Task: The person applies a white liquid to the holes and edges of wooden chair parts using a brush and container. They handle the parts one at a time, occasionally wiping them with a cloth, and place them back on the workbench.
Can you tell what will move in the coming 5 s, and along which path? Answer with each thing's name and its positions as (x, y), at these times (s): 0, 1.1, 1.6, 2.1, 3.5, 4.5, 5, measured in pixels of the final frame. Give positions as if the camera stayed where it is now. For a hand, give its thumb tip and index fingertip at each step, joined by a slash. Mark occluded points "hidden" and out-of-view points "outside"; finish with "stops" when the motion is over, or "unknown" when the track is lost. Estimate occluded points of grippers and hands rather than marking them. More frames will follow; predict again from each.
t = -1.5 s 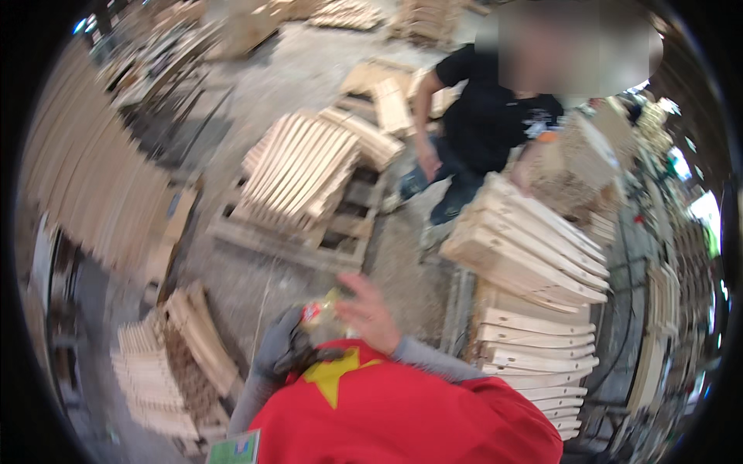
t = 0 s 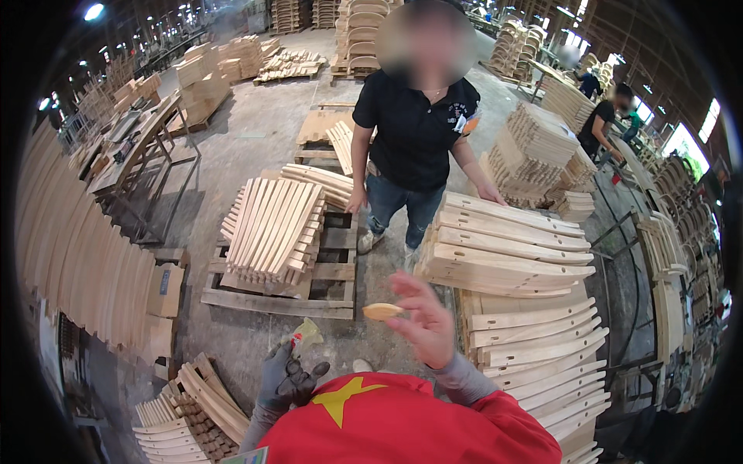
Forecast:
yellow and red snack wrapper: (306, 334) (294, 351) (314, 364) (338, 395) outside hidden hidden
loose grey work glove: (300, 382) (293, 398) (325, 413) (350, 421) hidden hidden hidden
left hand: (296, 346)/(300, 344) (282, 368)/(292, 357) (325, 396)/(313, 373) (321, 399)/(330, 401) outside unknown
right hand: (387, 326)/(391, 316) (313, 364)/(313, 331) (313, 378)/(310, 366) (343, 382)/(331, 386) outside unknown

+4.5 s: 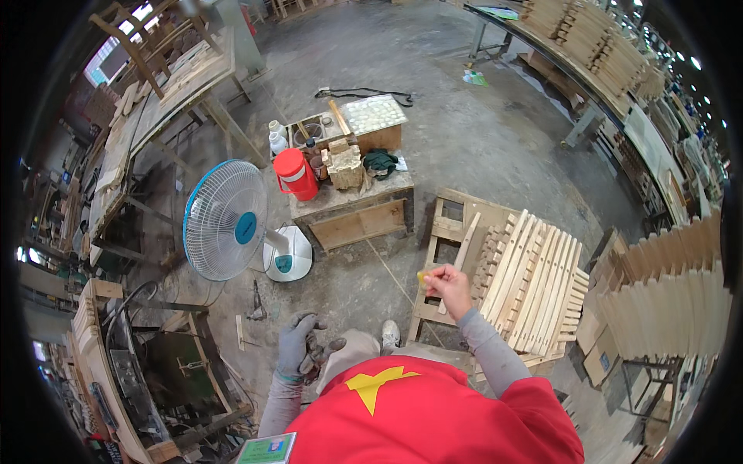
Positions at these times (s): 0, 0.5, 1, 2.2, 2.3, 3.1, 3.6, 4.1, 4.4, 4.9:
yellow and red snack wrapper: (423, 277) (379, 148) hidden hidden hidden hidden hidden hidden hidden hidden
loose grey work glove: (313, 358) (286, 232) (304, 178) (328, 178) (327, 195) (347, 212) (360, 223) (350, 241) (341, 273) (334, 355)
left hand: (312, 318)/(317, 319) (290, 206)/(293, 207) (299, 167)/(302, 172) (313, 173)/(318, 178) (313, 191)/(317, 197) (340, 224)/(335, 227) (342, 226)/(345, 232) (331, 243)/(333, 246) (320, 273)/(322, 274) (313, 361)/(312, 355)
right hand: (426, 276)/(428, 275) (382, 149)/(382, 149) (365, 129)/(366, 128) (390, 148)/(380, 145) (391, 150)/(375, 145) (352, 141)/(348, 135) (361, 132)/(356, 127) (362, 132)/(353, 129) (369, 188)/(370, 191) (286, 296)/(292, 305)

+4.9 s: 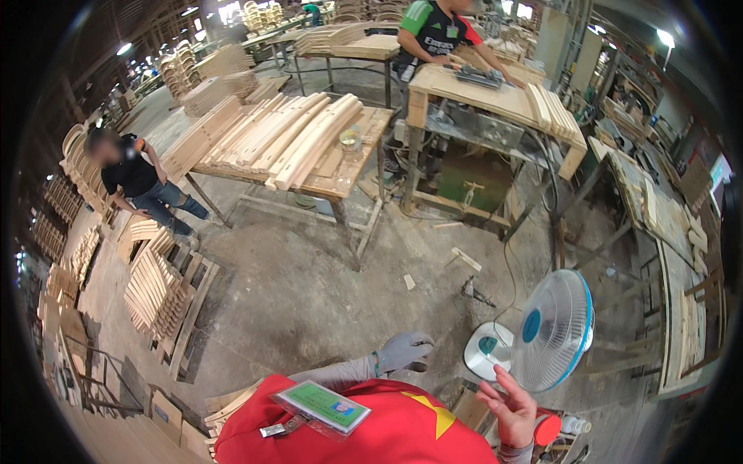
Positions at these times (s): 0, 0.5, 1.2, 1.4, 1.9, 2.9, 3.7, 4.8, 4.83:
loose grey work glove: (418, 364) (306, 341) (271, 236) (266, 213) (257, 168) (228, 121) (222, 124) (240, 118) (247, 122)
left hand: (429, 348)/(432, 347) (315, 305)/(320, 303) (296, 191)/(300, 194) (287, 171)/(290, 174) (252, 156)/(255, 157) (237, 112)/(241, 113) (232, 112)/(237, 112) (231, 121)/(236, 115) (236, 124)/(241, 118)
right hand: (489, 405)/(481, 401) (294, 364)/(279, 369) (312, 102)/(303, 123) (306, 82)/(297, 101) (257, 90)/(250, 93) (209, 76)/(207, 80) (197, 89)/(194, 88) (250, 115)/(253, 114) (254, 117)/(257, 115)

